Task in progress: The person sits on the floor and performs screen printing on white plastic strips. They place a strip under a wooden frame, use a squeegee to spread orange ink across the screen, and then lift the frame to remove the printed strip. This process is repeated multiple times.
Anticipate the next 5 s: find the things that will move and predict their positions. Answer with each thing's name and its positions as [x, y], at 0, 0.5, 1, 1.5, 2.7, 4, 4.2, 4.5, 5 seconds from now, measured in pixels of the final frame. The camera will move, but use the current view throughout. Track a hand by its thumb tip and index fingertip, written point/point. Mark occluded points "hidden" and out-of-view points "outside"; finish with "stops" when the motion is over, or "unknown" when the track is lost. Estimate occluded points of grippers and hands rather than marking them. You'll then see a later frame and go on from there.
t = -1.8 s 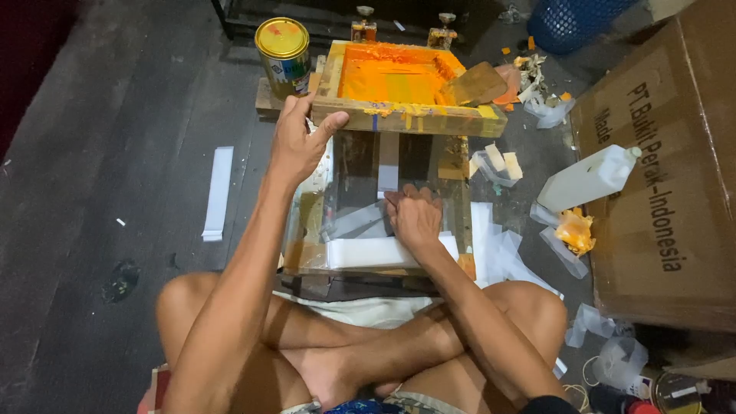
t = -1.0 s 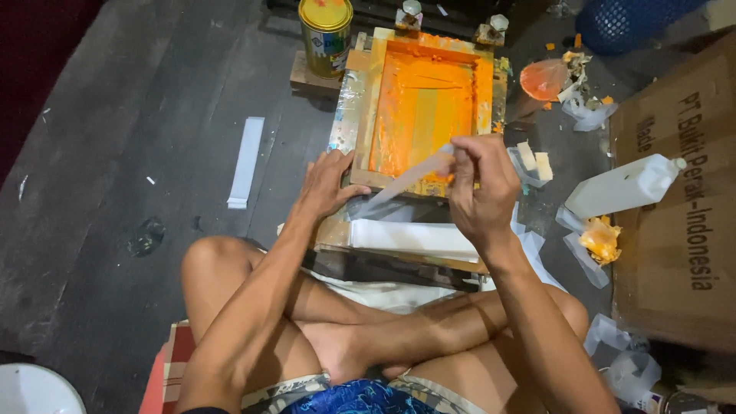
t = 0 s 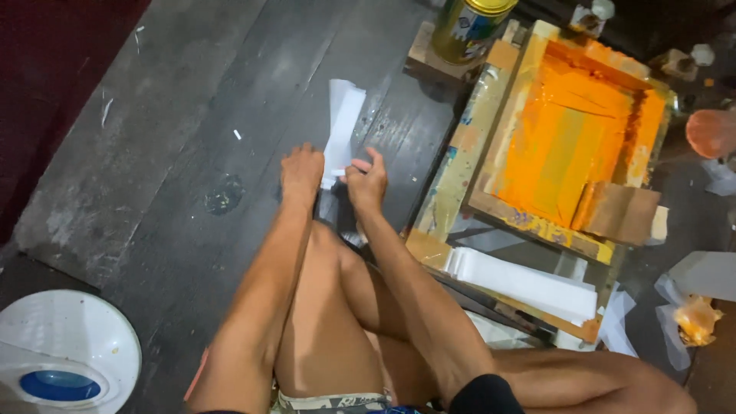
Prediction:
white plastic strip: [342, 129] [340, 135] [342, 136] [345, 135] [358, 153] stops
white plastic strip: hidden hidden hidden hidden [519, 285] [538, 291] [549, 283] [583, 262] [574, 277]
left hand: [313, 164]/[316, 166] [311, 162]/[315, 167] [312, 163]/[316, 166] [326, 147]/[331, 138] [495, 294]/[514, 269] [536, 279]/[533, 277] [524, 259]/[527, 255] [524, 250]/[528, 244] [479, 219]/[468, 191]
right hand: [350, 170]/[372, 149] [344, 178]/[349, 173] [339, 182]/[339, 181] [351, 172]/[348, 176] [528, 316]/[541, 291] [553, 297]/[568, 269] [595, 296]/[598, 278] [638, 276]/[643, 259] [594, 263]/[589, 248]

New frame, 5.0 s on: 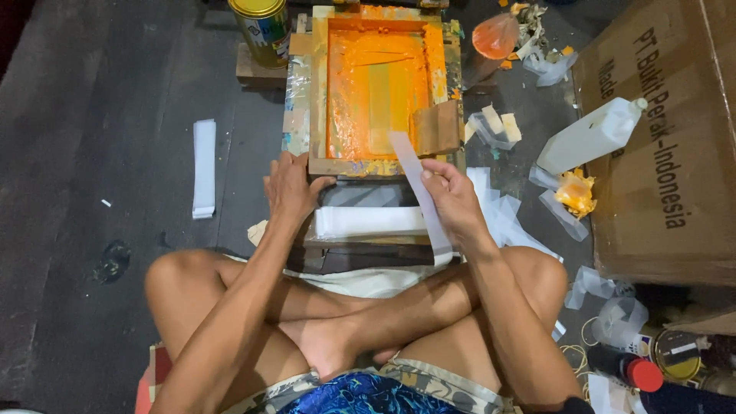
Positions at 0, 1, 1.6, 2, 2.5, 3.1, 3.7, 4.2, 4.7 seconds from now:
wooden screen printing frame with orange ink: [378, 92] [389, 20] [393, 20] [392, 20] [392, 19] [391, 19] [392, 17] [392, 18] [383, 74]
white plastic strip: [421, 193] [390, 118] [377, 116] [379, 117] [379, 117] [379, 117] [381, 117] [381, 117] [381, 161]
left hand: [330, 180]/[312, 161] [312, 28]/[292, 36] [315, 28]/[295, 39] [317, 32]/[296, 40] [316, 33]/[294, 37] [317, 34]/[296, 41] [317, 33]/[295, 43] [318, 35]/[296, 44] [329, 155]/[306, 131]
right hand: [426, 174]/[425, 165] [383, 171]/[386, 161] [387, 168]/[382, 159] [386, 169]/[380, 163] [385, 169]/[381, 160] [385, 168]/[382, 161] [383, 168]/[380, 161] [388, 166]/[384, 159] [383, 192]/[377, 185]

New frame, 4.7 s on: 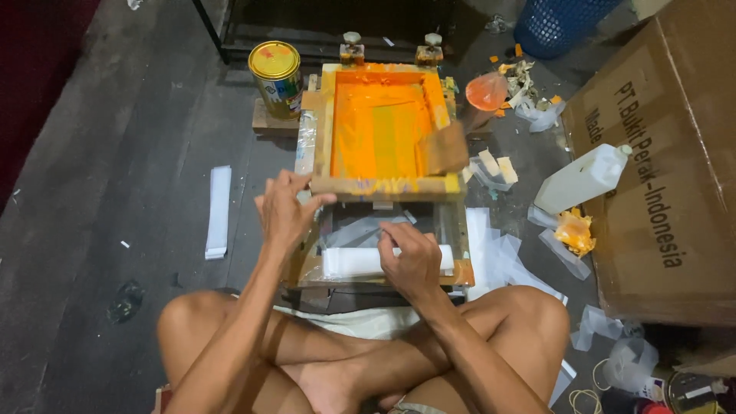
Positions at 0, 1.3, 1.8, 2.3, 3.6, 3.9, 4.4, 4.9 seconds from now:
wooden squeegee: [443, 149] [385, 108] [380, 146] [393, 183] [386, 173] [384, 121] [383, 179] [385, 185]
left hand: [335, 201]/[314, 179] [346, 149]/[323, 147] [346, 153]/[323, 149] [342, 161]/[323, 142] [360, 179]/[370, 166] [357, 129]/[367, 119] [358, 184]/[364, 176] [358, 193]/[364, 185]
right hand: [385, 234]/[379, 229] [394, 118]/[389, 116] [387, 156]/[377, 149] [403, 190]/[396, 180] [397, 180]/[390, 172] [399, 129]/[391, 117] [394, 186]/[393, 178] [397, 193]/[394, 186]

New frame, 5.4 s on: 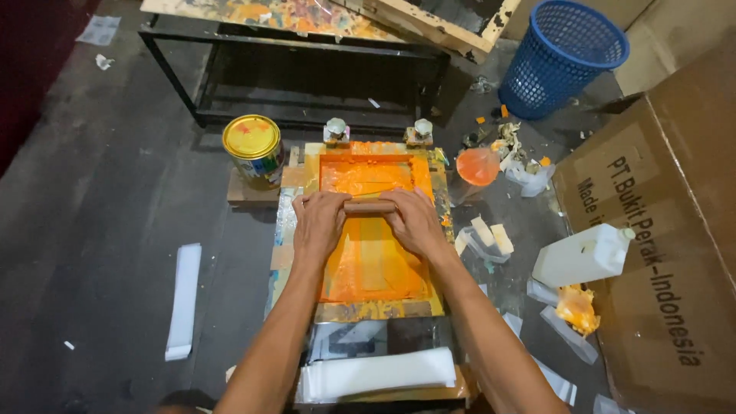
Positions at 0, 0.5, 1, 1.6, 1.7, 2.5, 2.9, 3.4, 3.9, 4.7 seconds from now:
wooden squeegee: [369, 207] [372, 289] [372, 252] [369, 230] [370, 260] [370, 229] [369, 216] [375, 288] [373, 227] [375, 286]
left hand: [339, 212]/[350, 200] [342, 295]/[350, 282] [340, 254]/[352, 241] [338, 232]/[350, 221] [340, 262]/[349, 251] [340, 233]/[349, 221] [340, 218]/[348, 207] [346, 296]/[353, 285] [345, 231]/[354, 221] [344, 295]/[352, 282]
right hand: [386, 209]/[380, 199] [396, 294]/[383, 284] [388, 254]/[379, 247] [385, 235]/[382, 225] [383, 264]/[382, 254] [392, 233]/[384, 226] [385, 219]/[379, 207] [388, 299]/[387, 288] [389, 233]/[386, 221] [389, 295]/[389, 281]

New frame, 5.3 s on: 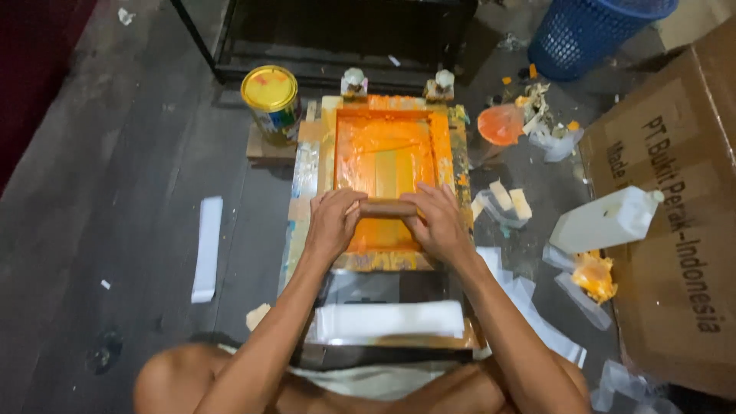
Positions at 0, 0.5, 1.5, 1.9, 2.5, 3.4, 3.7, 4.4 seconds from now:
wooden squeegee: [388, 208] [385, 170] [386, 154] [384, 194] [393, 254] [387, 231] [390, 252] [444, 242]
left hand: [359, 210]/[368, 201] [360, 178]/[367, 166] [359, 161]/[368, 151] [356, 198]/[366, 187] [359, 248]/[367, 237] [360, 232]/[366, 220] [361, 239]/[362, 236] [356, 240]/[323, 202]
right hand: [404, 214]/[400, 200] [397, 187]/[402, 168] [397, 168]/[398, 159] [395, 203]/[399, 193] [400, 255]/[401, 240] [397, 236]/[399, 219] [396, 252]/[400, 223] [439, 223]/[457, 231]

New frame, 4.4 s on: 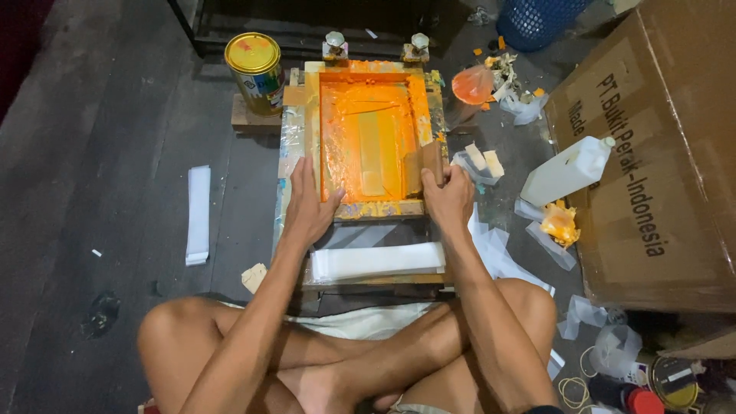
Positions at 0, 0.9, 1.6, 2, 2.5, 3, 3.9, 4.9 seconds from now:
wooden screen printing frame with orange ink: [370, 140] [374, 112] [375, 89] [378, 89] [376, 100] [371, 134] stops
wooden squeegee: [425, 168] [415, 156] stops
white plastic strip: hidden [373, 182] [373, 182] [370, 168] [347, 198] [361, 222] [76, 214] [156, 198]
left hand: [345, 190]/[313, 158] [327, 167]/[300, 139] [315, 120]/[294, 101] [316, 120]/[294, 102] [320, 140]/[295, 117] [329, 220]/[305, 191] [153, 209]/[166, 221] [201, 234]/[196, 230]
right hand: [421, 172]/[438, 180] [460, 189]/[436, 193] [379, 225]/[380, 218] [375, 216]/[375, 202] [375, 233]/[375, 232] [417, 192]/[410, 184] [181, 215]/[180, 199] [209, 223]/[213, 216]

